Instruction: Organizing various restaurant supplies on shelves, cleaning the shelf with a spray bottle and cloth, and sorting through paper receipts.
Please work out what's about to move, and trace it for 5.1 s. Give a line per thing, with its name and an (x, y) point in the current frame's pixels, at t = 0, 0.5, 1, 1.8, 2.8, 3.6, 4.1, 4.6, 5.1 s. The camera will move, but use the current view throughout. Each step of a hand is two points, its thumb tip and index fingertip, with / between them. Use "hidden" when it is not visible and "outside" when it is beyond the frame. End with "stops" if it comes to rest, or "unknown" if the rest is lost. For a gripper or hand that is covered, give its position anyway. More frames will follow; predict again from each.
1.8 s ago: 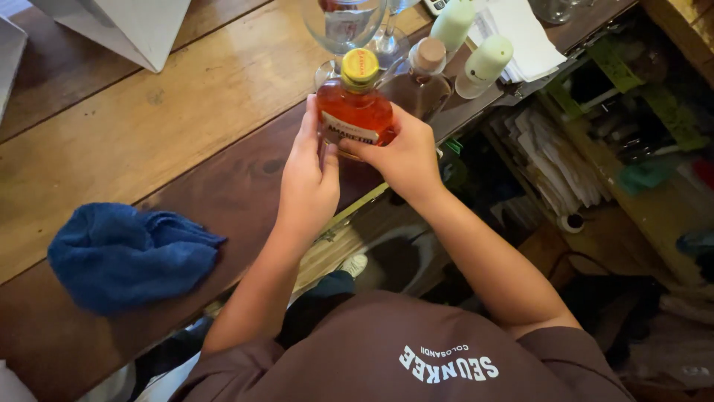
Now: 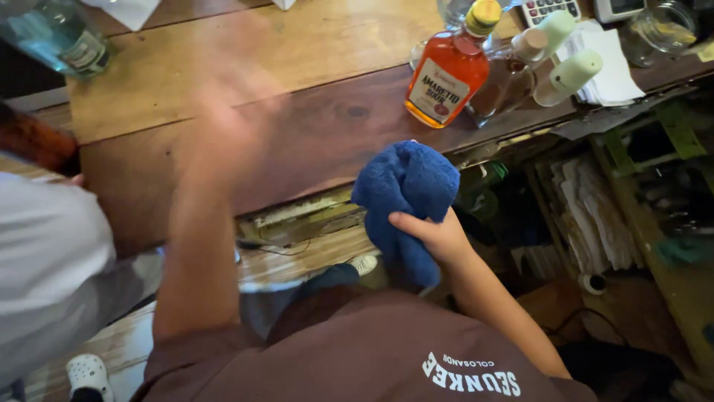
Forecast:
blue cloth: (406, 201) (403, 201) (407, 205) (433, 224) outside outside outside outside outside
spray bottle with black trigger: (58, 36) hidden hidden (209, 76) outside outside outside outside outside
right hand: (394, 218)/(394, 180) (395, 215)/(391, 186) (399, 217)/(396, 190) (432, 235)/(423, 209) outside outside outside unknown

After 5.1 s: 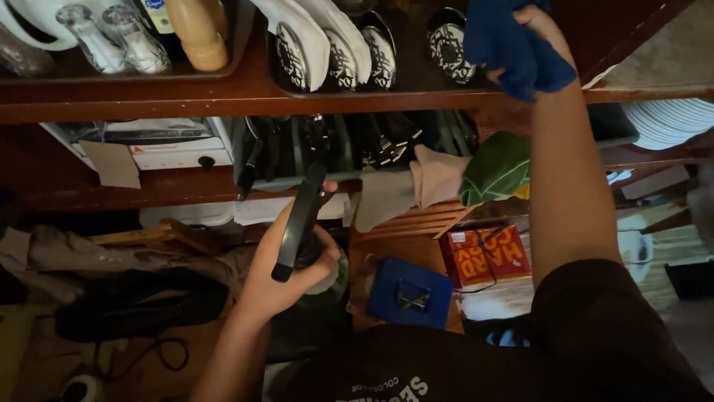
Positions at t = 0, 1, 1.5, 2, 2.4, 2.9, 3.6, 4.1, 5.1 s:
blue cloth: (513, 45) (539, 49) (507, 66) (502, 69) (507, 69) (506, 67) (511, 56) (422, 87) (451, 49)
spray bottle with black trigger: (312, 252) (407, 176) (405, 138) (400, 151) (405, 159) (404, 141) (400, 148) (400, 158) (397, 155)
left hand: (332, 255)/(327, 189) (439, 141)/(425, 90) (434, 88)/(419, 61) (430, 102)/(416, 84) (436, 115)/(420, 80) (429, 98)/(404, 61) (424, 116)/(397, 68) (413, 171)/(401, 99) (411, 168)/(406, 96)
right hand: (515, 16)/(492, 12) (561, 22)/(540, 14) (520, 56)/(495, 49) (517, 58)/(493, 51) (523, 54)/(499, 49) (521, 52)/(496, 48) (521, 44)/(527, 27) (433, 93)/(400, 65) (475, 48)/(441, 28)

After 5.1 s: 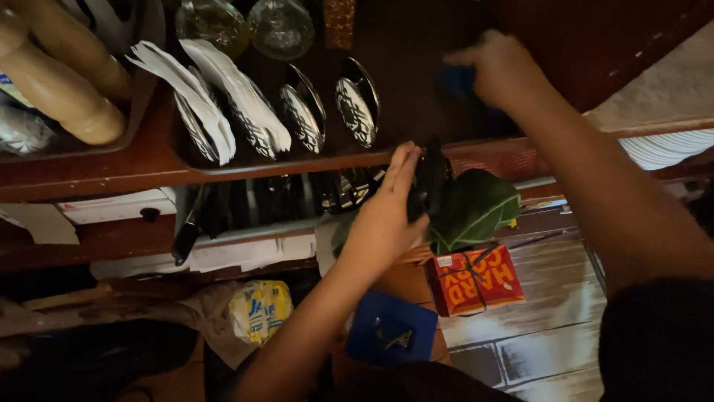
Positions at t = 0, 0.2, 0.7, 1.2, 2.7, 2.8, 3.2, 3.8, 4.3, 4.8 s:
blue cloth: (457, 80) (440, 34) (406, 7) outside hidden hidden hidden (441, 87) (411, 121) hidden
spray bottle with black trigger: (408, 207) (407, 208) (389, 214) (385, 213) (377, 211) (376, 211) (374, 213) (372, 210) (374, 212) (361, 213)
left hand: (424, 220)/(415, 146) (426, 225)/(414, 153) (426, 227)/(416, 154) (423, 227)/(412, 153) (418, 216)/(403, 148) (419, 214)/(405, 146) (416, 216)/(402, 148) (408, 213)/(389, 146) (407, 214)/(394, 146) (401, 212)/(386, 142)
right hand: (482, 79)/(446, 59) (464, 24)/(438, 9) unknown

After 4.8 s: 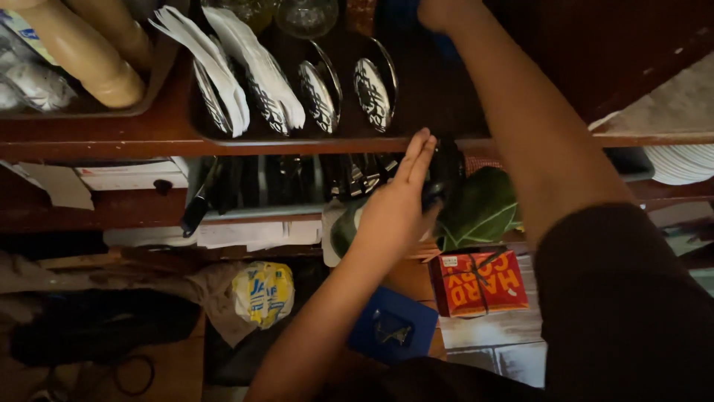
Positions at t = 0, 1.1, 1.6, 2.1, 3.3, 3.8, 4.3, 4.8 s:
blue cloth: hidden (607, 81) (603, 87) (485, 119) (424, 20) (483, 83) (407, 50) (414, 105)
spray bottle with black trigger: (397, 208) (416, 209) (441, 226) (422, 197) (387, 198) stops
left hand: (436, 210)/(430, 139) (439, 176)/(407, 132) (475, 196)/(451, 148) (438, 205)/(417, 130) (424, 199)/(413, 126) (420, 197)/(410, 124) (424, 196)/(412, 122) (415, 196)/(406, 121)

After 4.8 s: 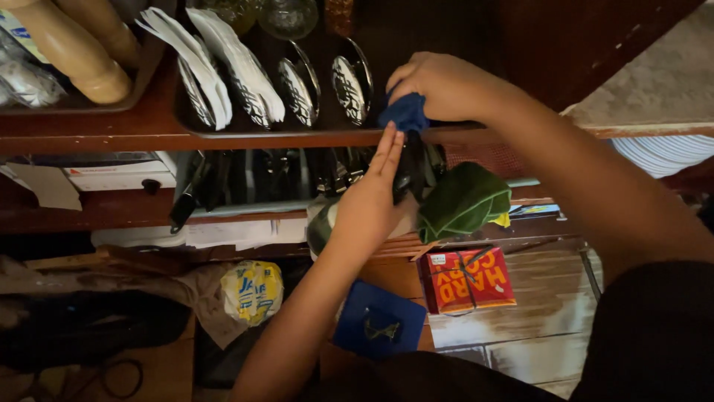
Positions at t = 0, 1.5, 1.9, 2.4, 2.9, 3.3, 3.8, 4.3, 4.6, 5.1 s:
blue cloth: (405, 113) outside outside outside outside (383, 19) (410, 101) (417, 110) (500, 128) (470, 61)
spray bottle with black trigger: (375, 203) (370, 202) (366, 197) (365, 202) (365, 203) (359, 205) (379, 199) (377, 203) (380, 203) (380, 196)
left hand: (408, 203)/(397, 129) (400, 206)/(398, 139) (391, 204)/(398, 136) (402, 210)/(397, 141) (394, 210)/(394, 140) (396, 206)/(391, 134) (396, 203)/(385, 127) (396, 199)/(381, 124) (396, 199)/(383, 121) (395, 205)/(386, 127)
right hand: (422, 107)/(394, 106) outside outside outside outside (400, 16)/outside (408, 95)/(394, 88) (408, 115)/(394, 107) (490, 117)/(467, 108) (482, 43)/(468, 33)

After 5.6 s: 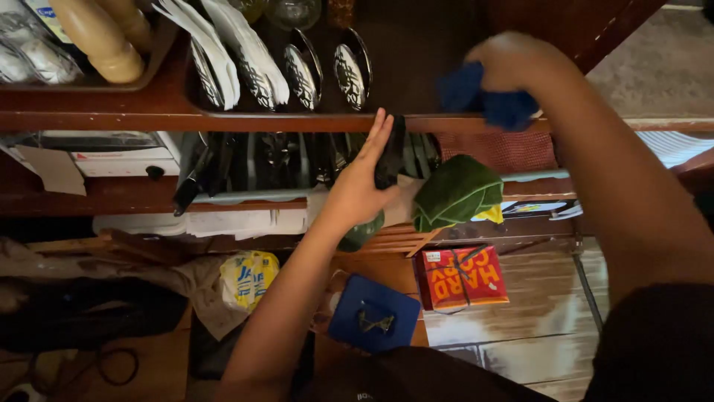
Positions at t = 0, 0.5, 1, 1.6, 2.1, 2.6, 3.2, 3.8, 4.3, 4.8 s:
blue cloth: (484, 96) (414, 94) (403, 41) (413, 55) (510, 115) (393, 88) (398, 12) (383, 107) (496, 172) (482, 118)
left hand: (393, 192)/(389, 115) (399, 198)/(397, 118) (396, 206)/(399, 126) (393, 201)/(393, 121) (389, 197)/(387, 118) (388, 200)/(389, 120) (390, 197)/(391, 119) (390, 201)/(382, 128) (385, 201)/(380, 125) (382, 206)/(377, 128)
right hand: (482, 80)/(469, 70) (422, 76)/(395, 64) (408, 18)/(399, 3) (419, 43)/(404, 21) (492, 103)/(478, 97) (399, 73)/(368, 61) outside (401, 101)/(368, 93) (493, 153)/(474, 136) (497, 107)/(494, 81)

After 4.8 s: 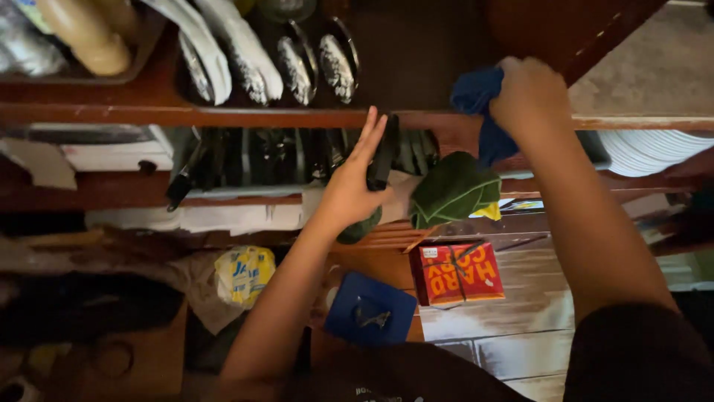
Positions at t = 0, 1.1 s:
spray bottle with black trigger: (370, 188) outside
left hand: (387, 192)/(384, 115) outside

